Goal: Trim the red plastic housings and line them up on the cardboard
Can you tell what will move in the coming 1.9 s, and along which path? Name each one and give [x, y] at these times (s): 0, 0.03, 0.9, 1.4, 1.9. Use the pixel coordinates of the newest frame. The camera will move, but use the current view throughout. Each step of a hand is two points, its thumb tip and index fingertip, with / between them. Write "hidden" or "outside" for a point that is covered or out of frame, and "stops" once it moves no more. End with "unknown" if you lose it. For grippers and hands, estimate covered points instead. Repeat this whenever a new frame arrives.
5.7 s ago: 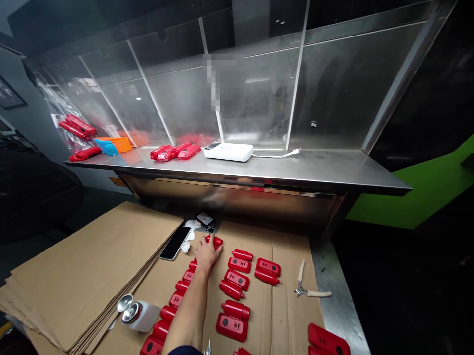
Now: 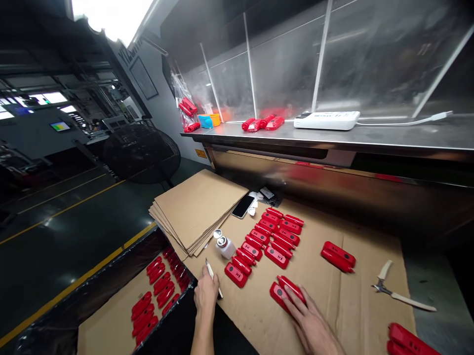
pale-handled trimming knife: [213, 277] [213, 275] [213, 264] stops
flat red housing: [339, 252] [339, 252] [339, 252] [322, 278] [266, 293]
rounded red housing: [336, 262] [336, 262] [336, 262] [318, 287] [260, 305]
flat red housing: [282, 298] [281, 297] [268, 274] stops
rounded red housing: [291, 288] [289, 287] [273, 265] stops
right hand: [300, 320]/[281, 294] [298, 318]/[278, 294] [299, 265]/[293, 249] [320, 296]/[320, 271] [270, 321]/[275, 291]

